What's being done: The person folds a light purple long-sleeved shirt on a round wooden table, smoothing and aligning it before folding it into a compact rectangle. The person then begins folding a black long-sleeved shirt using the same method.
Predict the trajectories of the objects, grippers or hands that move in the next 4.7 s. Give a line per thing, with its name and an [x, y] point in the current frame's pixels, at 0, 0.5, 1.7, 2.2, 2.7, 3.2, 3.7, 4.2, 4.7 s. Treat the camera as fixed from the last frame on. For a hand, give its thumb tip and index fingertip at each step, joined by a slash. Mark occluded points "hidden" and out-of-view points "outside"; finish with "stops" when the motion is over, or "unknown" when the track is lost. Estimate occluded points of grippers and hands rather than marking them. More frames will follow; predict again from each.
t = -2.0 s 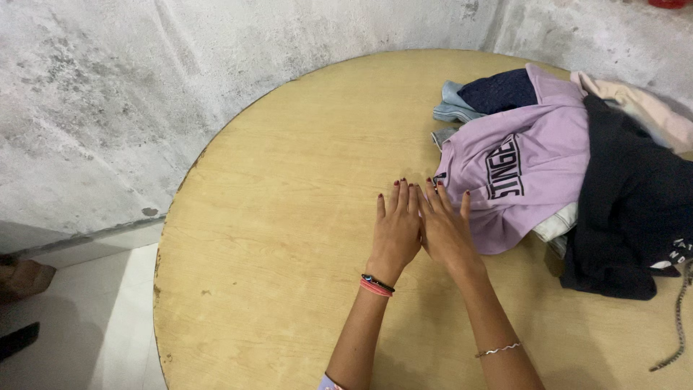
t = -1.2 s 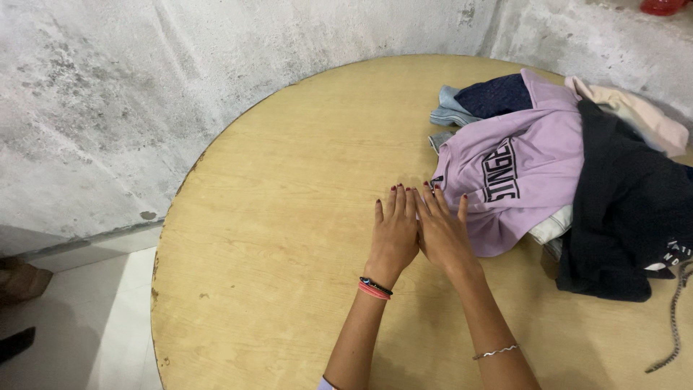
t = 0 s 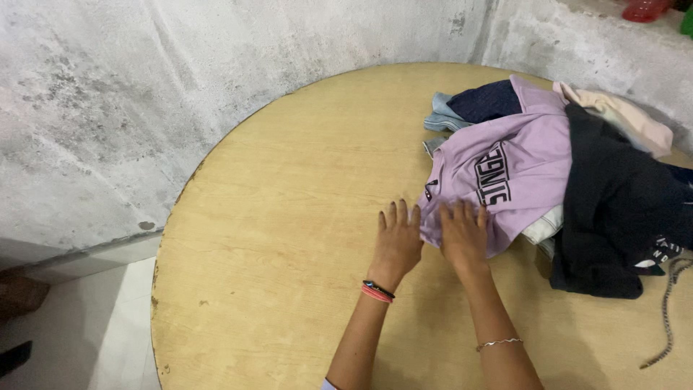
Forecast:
light purple long-sleeved shirt: [507, 170] [518, 157] [506, 175] [489, 199] [470, 237] [459, 254] [448, 285] [427, 270] [437, 265]
black garment with white print: [617, 208] [617, 208] [649, 208] [631, 206] stops
left hand: [418, 236]/[414, 202] [426, 195]/[445, 195] [431, 200]/[444, 192] [391, 279]/[386, 274] [396, 278]/[376, 265] [420, 322]/[440, 313] [405, 262]/[409, 231] [323, 207]/[316, 202] [445, 255]/[429, 219]
right hand: [448, 239]/[444, 203] [463, 191]/[466, 179] [573, 172]/[561, 151] [572, 159]/[574, 150] [532, 303]/[550, 289] [499, 274]/[480, 228] [500, 267]/[491, 244] [530, 318]/[521, 307] [504, 210]/[532, 171]

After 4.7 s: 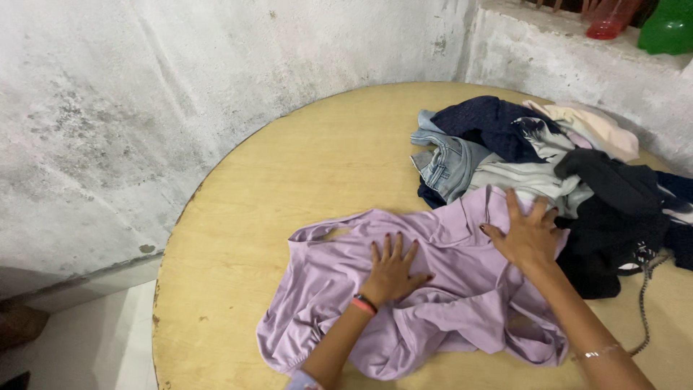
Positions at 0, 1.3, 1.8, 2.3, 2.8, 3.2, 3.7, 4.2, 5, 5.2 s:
light purple long-sleeved shirt: [422, 287] [422, 286] [414, 312] [407, 312] [396, 301] [401, 294] [392, 309] [402, 302] stops
left hand: [430, 275]/[415, 240] [347, 303]/[329, 271] [322, 305]/[308, 287] outside/[364, 383] [332, 283]/[330, 257] [356, 363]/[359, 356] [314, 358]/[301, 346] [349, 260]/[337, 232] outside outside
right hand: [485, 229]/[510, 191] [503, 365]/[485, 331] [478, 348]/[473, 337] outside/[447, 358] [467, 308]/[463, 287] [443, 371]/[439, 351] [441, 328]/[442, 322] [473, 283]/[471, 265] [524, 281]/[530, 260] [524, 273]/[535, 272]

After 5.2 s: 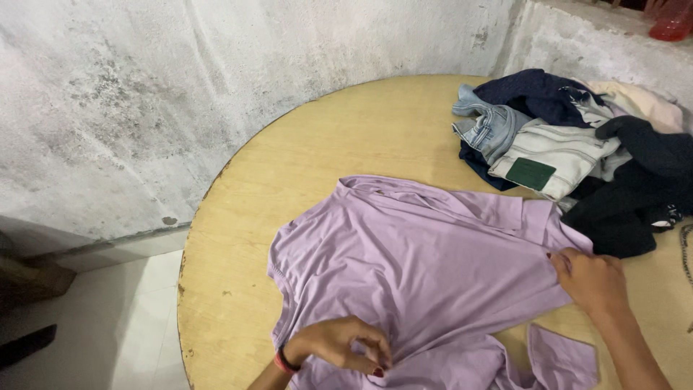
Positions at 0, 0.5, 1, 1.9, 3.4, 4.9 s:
light purple long-sleeved shirt: [424, 276] [430, 274] [435, 287] [437, 289] [427, 280] [424, 272]
left hand: [375, 373]/[386, 364] [461, 335]/[461, 283] [444, 376]/[452, 368] [357, 222]/[349, 200] [303, 264]/[292, 263] [330, 292]/[336, 288]
right hand: [552, 259]/[563, 260] [500, 238]/[506, 209] [512, 174]/[498, 175] [532, 247]/[542, 224] [527, 297]/[532, 262] [467, 371]/[457, 347]

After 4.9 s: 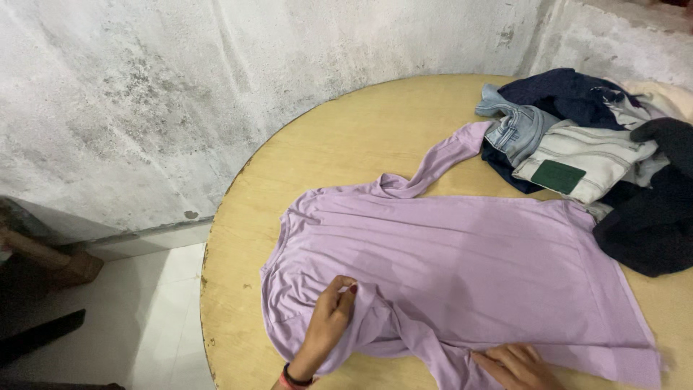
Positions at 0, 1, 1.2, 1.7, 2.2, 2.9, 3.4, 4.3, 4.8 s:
light purple long-sleeved shirt: [449, 276] [454, 270] [452, 271] [447, 269] [445, 271] [442, 256] [447, 256] [444, 257] [444, 261]
left hand: [353, 292]/[360, 288] [317, 285]/[298, 275] [300, 306]/[294, 290] [263, 280]/[273, 278] [313, 269]/[296, 257] [305, 239]/[291, 222] [290, 294]/[271, 301] [267, 279]/[271, 283] [261, 271]/[270, 280]
right hand: [492, 380]/[481, 355] [537, 362]/[531, 348] [562, 360]/[552, 343] [607, 354]/[600, 342] [586, 283]/[585, 275] [573, 270]/[575, 261] [602, 287]/[612, 286] [615, 279]/[612, 286] [627, 271]/[613, 271]

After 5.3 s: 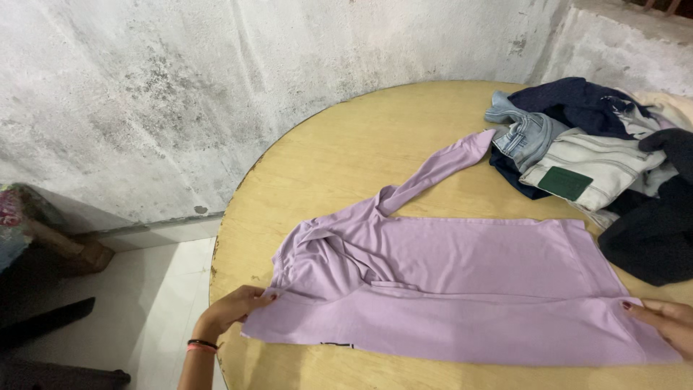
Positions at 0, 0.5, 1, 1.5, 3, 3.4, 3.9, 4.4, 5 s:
light purple long-sleeved shirt: [444, 288] [444, 289] [445, 282] [437, 268] [428, 249] [417, 244] [421, 243] [438, 252] [438, 256]
left hand: [272, 303]/[275, 298] [287, 278]/[272, 272] [304, 224]/[305, 223] [306, 223]/[301, 222] [356, 257]/[323, 221] [357, 263]/[322, 223] [353, 256]/[320, 226] [353, 259]/[319, 228] [337, 240]/[334, 235]
right hand: [615, 304]/[605, 310] [604, 284]/[614, 283] [402, 271]/[406, 267] [390, 223]/[390, 203] [365, 201]/[376, 197] [380, 139]/[381, 128] [466, 289]/[440, 255] [507, 279]/[509, 277] [484, 298]/[494, 285]

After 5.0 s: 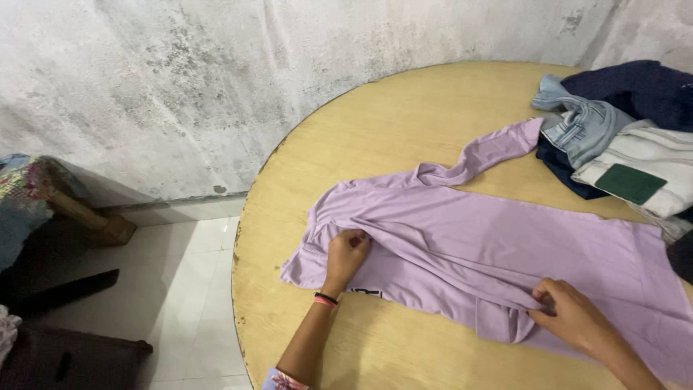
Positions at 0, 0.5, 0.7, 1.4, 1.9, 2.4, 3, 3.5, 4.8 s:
left hand: [366, 239]/[363, 233] [362, 231]/[368, 234] [359, 229]/[358, 238] [351, 229]/[360, 227] [354, 239]/[358, 230] [353, 247]/[353, 228] [350, 221]/[349, 222] [381, 210]/[380, 209] [332, 225]/[327, 236]
right hand: [526, 311]/[537, 298] [542, 302]/[548, 289] [561, 291]/[565, 281] [533, 321]/[542, 302] [596, 294]/[580, 272] [619, 358]/[580, 310] [565, 289]/[574, 289] [568, 289]/[575, 288] [577, 294]/[588, 293]

